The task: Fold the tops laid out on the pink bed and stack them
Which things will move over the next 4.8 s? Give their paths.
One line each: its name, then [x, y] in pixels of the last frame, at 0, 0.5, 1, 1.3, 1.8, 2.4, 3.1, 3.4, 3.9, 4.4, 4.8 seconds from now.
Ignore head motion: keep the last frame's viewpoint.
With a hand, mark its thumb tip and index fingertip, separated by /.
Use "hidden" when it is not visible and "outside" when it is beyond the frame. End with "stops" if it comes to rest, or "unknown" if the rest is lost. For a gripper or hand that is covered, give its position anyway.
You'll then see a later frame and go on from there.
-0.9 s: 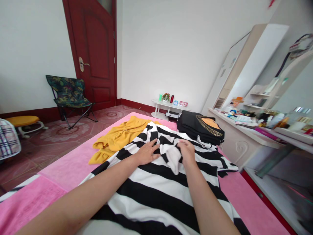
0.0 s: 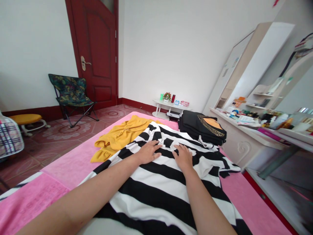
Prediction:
black and white striped top: [167, 180] [166, 179] [161, 186] [157, 187] [162, 185] [175, 177] [175, 167] [176, 165] [177, 163] [173, 163] [172, 164]
left hand: [161, 154]/[162, 146] [160, 154]/[162, 146] [140, 178]/[146, 165] [104, 177]/[109, 157] [123, 175]/[116, 175] [174, 224]/[171, 213] [155, 143]/[156, 133] [156, 142]/[157, 133] [157, 143]/[158, 134] [158, 144]/[159, 136] [158, 143]/[159, 140]
right hand: [175, 151]/[174, 146] [170, 152]/[168, 141] [161, 154]/[156, 148] [158, 150]/[158, 145] [166, 139]/[168, 130] [177, 141]/[179, 135] [185, 132]/[183, 131] [174, 138]/[174, 136] [179, 133]/[181, 134] [157, 130]/[159, 127] [156, 131]/[156, 127]

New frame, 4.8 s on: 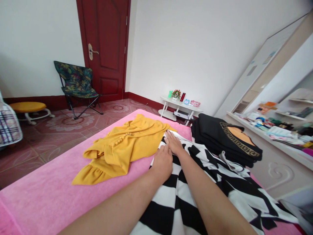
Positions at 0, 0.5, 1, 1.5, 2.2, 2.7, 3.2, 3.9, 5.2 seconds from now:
black and white striped top: [186, 191] [188, 194] [188, 209] [189, 214] [189, 213] [190, 216] [195, 226] [196, 218] [197, 217]
left hand: [168, 159]/[170, 153] [167, 158]/[171, 155] [173, 176]/[173, 163] [173, 176]/[170, 161] unknown
right hand: [166, 138]/[165, 133] [170, 150]/[169, 142] [173, 167]/[173, 156] [174, 168]/[174, 158] [174, 168]/[173, 158] [174, 168]/[174, 159] [176, 182]/[175, 167] [229, 191]/[234, 200] [264, 148]/[265, 148]

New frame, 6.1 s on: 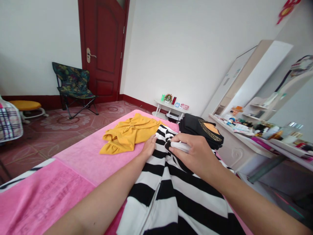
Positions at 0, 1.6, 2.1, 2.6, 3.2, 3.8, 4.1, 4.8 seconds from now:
black and white striped top: [175, 178] [178, 177] [179, 179] [172, 181] [175, 176] [176, 169] [177, 169] [180, 181]
left hand: [155, 137]/[158, 136] [158, 141]/[158, 136] [159, 140]/[159, 137] [153, 134]/[158, 136] [156, 143]/[157, 136] [165, 131]/[165, 127] [164, 133]/[164, 127] [137, 174]/[156, 181]
right hand: [172, 149]/[171, 149] [215, 191]/[212, 180] [216, 124]/[214, 129] [165, 158]/[163, 166] [176, 159]/[171, 148] [180, 152]/[174, 147] [180, 153]/[175, 147] [178, 156]/[172, 150]

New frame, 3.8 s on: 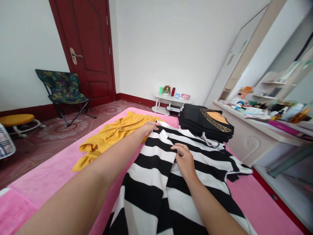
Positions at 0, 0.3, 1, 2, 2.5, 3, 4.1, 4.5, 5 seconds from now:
black and white striped top: [175, 176] [177, 175] [177, 199] [184, 220] [174, 186] [174, 174] [179, 178] [179, 178] [180, 194]
left hand: [160, 129]/[160, 123] [159, 131]/[160, 123] [109, 205]/[137, 214] unknown
right hand: [178, 154]/[171, 148] [179, 154]/[172, 148] [177, 159]/[168, 152] [182, 182]/[175, 183] [158, 152]/[152, 142] [155, 132]/[157, 127] [228, 155]/[232, 155] [268, 155]/[267, 154] [212, 142]/[206, 130]

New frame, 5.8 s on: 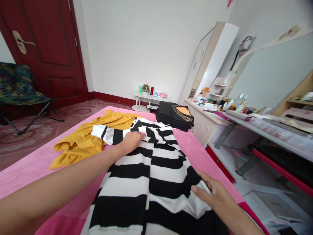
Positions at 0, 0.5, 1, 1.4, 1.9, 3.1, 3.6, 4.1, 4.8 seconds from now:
black and white striped top: [154, 164] [145, 160] [142, 155] [144, 151] [147, 151] [140, 167] [140, 171] [135, 175] [135, 170]
left hand: [142, 137]/[145, 137] [134, 108]/[139, 107] [131, 120]/[130, 121] [145, 140]/[144, 132] [146, 140]/[140, 129] [138, 163]/[139, 150] [132, 186]/[141, 166] [138, 177]/[151, 170] [131, 149]/[140, 143]
right hand: [189, 185]/[184, 165] [159, 181]/[158, 162] [135, 203]/[129, 198] [155, 136]/[158, 128] [150, 126]/[155, 123] unknown

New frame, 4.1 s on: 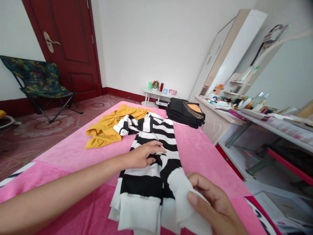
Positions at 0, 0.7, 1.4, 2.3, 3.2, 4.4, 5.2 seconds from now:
black and white striped top: [156, 157] [154, 154] [155, 152] [153, 146] [152, 147] [153, 151] [153, 151]
left hand: [155, 161]/[167, 156] [148, 139]/[155, 135] [155, 131]/[156, 131] [159, 118]/[160, 117] [151, 130]/[156, 124] [132, 144]/[134, 137] [121, 121]/[121, 117]
right hand: [188, 197]/[186, 201] [149, 222]/[162, 215] [145, 211]/[145, 223] unknown

